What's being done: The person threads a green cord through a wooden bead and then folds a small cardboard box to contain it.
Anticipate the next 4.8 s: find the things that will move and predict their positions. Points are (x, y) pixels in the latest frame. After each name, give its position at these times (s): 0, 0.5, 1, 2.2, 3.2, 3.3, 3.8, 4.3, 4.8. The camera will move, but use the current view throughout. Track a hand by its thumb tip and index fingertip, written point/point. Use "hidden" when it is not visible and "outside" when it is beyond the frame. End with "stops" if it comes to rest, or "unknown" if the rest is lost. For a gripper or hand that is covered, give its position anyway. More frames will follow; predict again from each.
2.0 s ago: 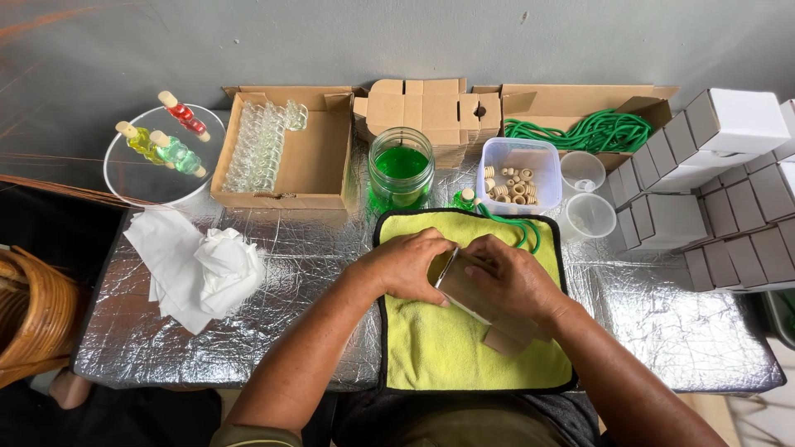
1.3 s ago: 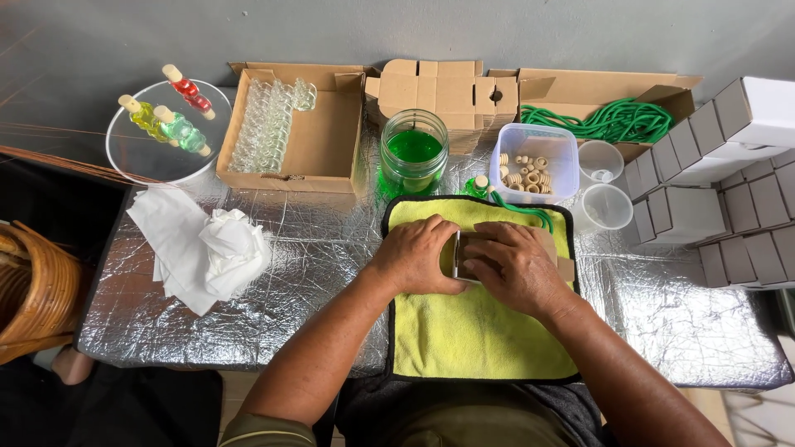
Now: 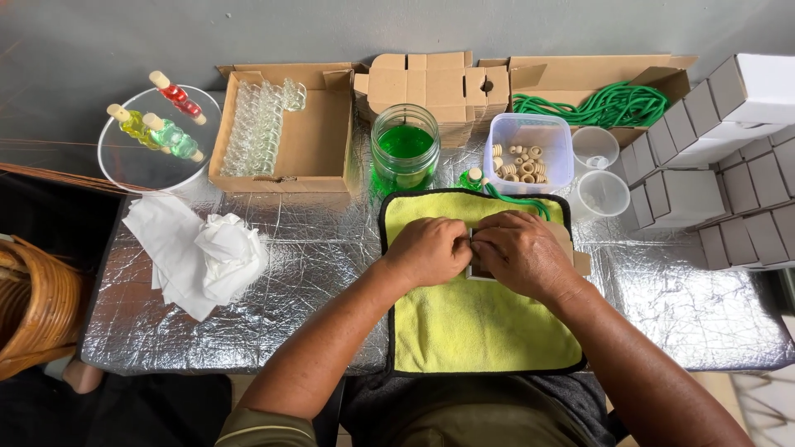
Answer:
small folding cardboard box: (512, 252) (516, 252) (516, 254) (457, 247) (450, 242) (450, 241) (450, 244) (457, 243) (453, 262)
left hand: (467, 240)/(462, 248) (467, 241)/(464, 247) (466, 241)/(462, 249) (469, 229)/(484, 229) (487, 236)/(484, 235) (487, 235)/(485, 235) (487, 237)/(486, 237) (483, 269)/(462, 249) (437, 294)/(427, 287)
right hand: (478, 245)/(476, 241) (478, 246)/(477, 246) (479, 242)/(479, 246) (512, 258)/(503, 252) (504, 235)/(496, 236) (500, 234)/(497, 235) (498, 234)/(498, 236) (494, 227)/(485, 213) (494, 289)/(488, 252)

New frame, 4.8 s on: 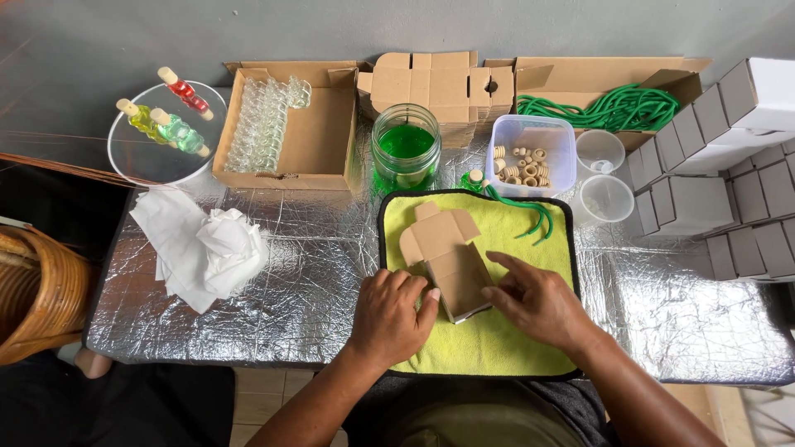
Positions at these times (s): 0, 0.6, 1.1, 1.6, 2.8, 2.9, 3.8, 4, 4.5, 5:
small folding cardboard box: (451, 264) (459, 263) (459, 265) (462, 266) (467, 261) (467, 261) (468, 260) (469, 258) (465, 261) (473, 274)
left hand: (433, 296)/(425, 288) (449, 292)/(442, 269) (460, 331)/(444, 269) (459, 330)/(448, 268) (459, 321)/(456, 265) (464, 326)/(455, 262) (452, 227)/(442, 223) (446, 226)/(440, 213) (446, 224)/(440, 206) (449, 244)/(458, 220)
right hand: (492, 293)/(487, 255) (485, 300)/(489, 255) (485, 297)/(485, 251) (486, 295)/(484, 246) (474, 295)/(474, 262) (475, 294)/(473, 260) (479, 264)/(475, 247) (497, 253)/(495, 230) (476, 239)/(472, 226) (493, 250)/(487, 202)

